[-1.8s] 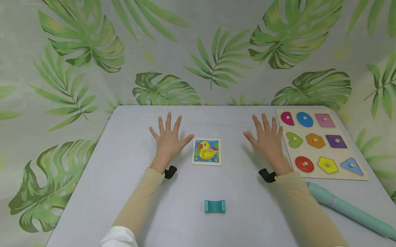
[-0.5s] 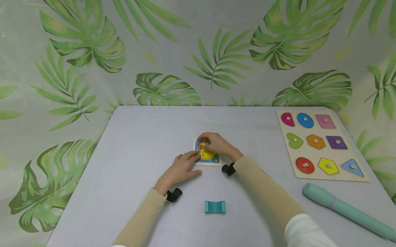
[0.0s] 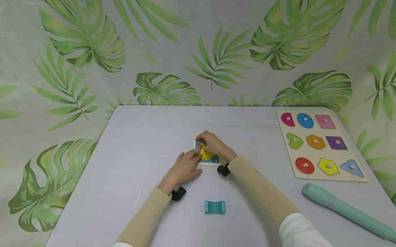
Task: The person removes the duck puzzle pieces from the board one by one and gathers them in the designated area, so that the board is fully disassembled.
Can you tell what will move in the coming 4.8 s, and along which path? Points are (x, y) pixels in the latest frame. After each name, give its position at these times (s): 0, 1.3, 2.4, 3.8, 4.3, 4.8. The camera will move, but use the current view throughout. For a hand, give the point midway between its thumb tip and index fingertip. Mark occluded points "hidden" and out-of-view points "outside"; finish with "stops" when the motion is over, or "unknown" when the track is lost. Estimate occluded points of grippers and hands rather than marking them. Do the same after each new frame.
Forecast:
blue puzzle piece with duck beak: (199, 145) (231, 142) hidden (230, 143) stops
puzzle piece with duck head: (206, 145) (206, 145) (206, 145) (207, 144) (221, 139) (240, 144)
right hand: (203, 144) (234, 138) (218, 140) (209, 142) (223, 135) (243, 139)

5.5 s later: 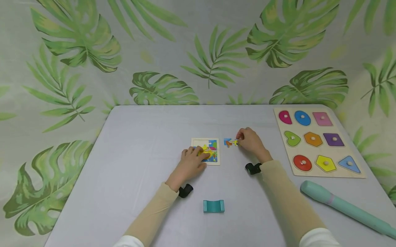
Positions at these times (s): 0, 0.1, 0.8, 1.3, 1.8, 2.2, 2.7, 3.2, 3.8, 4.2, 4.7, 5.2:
blue and green corner puzzle piece: (213, 143) (213, 143) (214, 144) (212, 143) (233, 139) (249, 141) stops
pink puzzle piece with duck tail: (213, 150) (213, 150) (213, 150) (213, 150) (213, 150) (213, 150) (213, 150) (213, 150) (214, 150) (211, 153) (234, 149) (250, 152)
right hand: (241, 140) (238, 139) (216, 148) (214, 141) (236, 136) (252, 138) (252, 140) (228, 143) (217, 149) (215, 149) (238, 145) (252, 148)

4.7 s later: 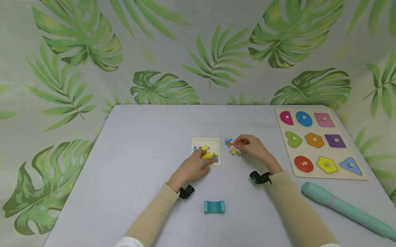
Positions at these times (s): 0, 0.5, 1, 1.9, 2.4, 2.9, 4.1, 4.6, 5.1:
pink puzzle piece with duck tail: (235, 150) (251, 153) stops
yellow duck body puzzle piece: (207, 151) (207, 151) (207, 151) (207, 151) (205, 150) (212, 148) (240, 152) stops
left hand: (215, 164) (214, 164) (214, 164) (211, 166) (210, 165) (210, 165) (211, 165) (203, 166) (202, 166)
right hand: (239, 145) (253, 149) (253, 150) (214, 148) (210, 148) (215, 144) (243, 147) (226, 146) (206, 148)

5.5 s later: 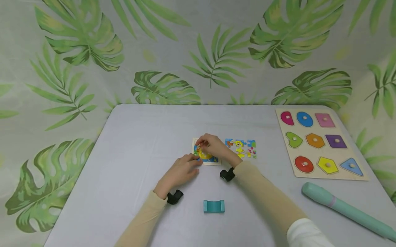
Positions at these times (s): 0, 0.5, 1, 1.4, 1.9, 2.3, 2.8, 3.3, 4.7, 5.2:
puzzle piece with duck chest: (198, 150) (210, 148) (230, 150) stops
blue water corner puzzle piece: (214, 159) (214, 159) (214, 159) (214, 159) (214, 159) (214, 159) (214, 159) (229, 157) (252, 165) (253, 165)
right hand: (202, 146) (213, 144) (233, 146) (232, 147) (229, 148) (218, 153) (216, 154) (232, 152) (246, 157) (216, 155)

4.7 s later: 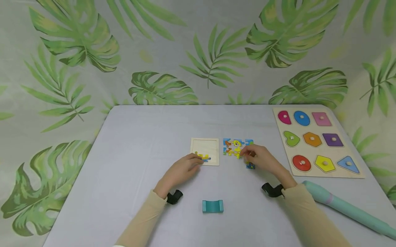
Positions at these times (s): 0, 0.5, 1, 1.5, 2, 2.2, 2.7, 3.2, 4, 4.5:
puzzle piece with duck belly and water: (205, 158) (205, 158) (203, 157) (217, 156) (237, 162) stops
blue, green and yellow corner puzzle piece: (199, 156) (199, 156) (199, 156) (199, 156) (199, 156) (199, 156) (199, 156) (199, 156) (197, 157) (223, 158)
right hand: (244, 157) (215, 155) (209, 155) (222, 152) (241, 157) (242, 158) (230, 154) (206, 154) (201, 152) (226, 152)

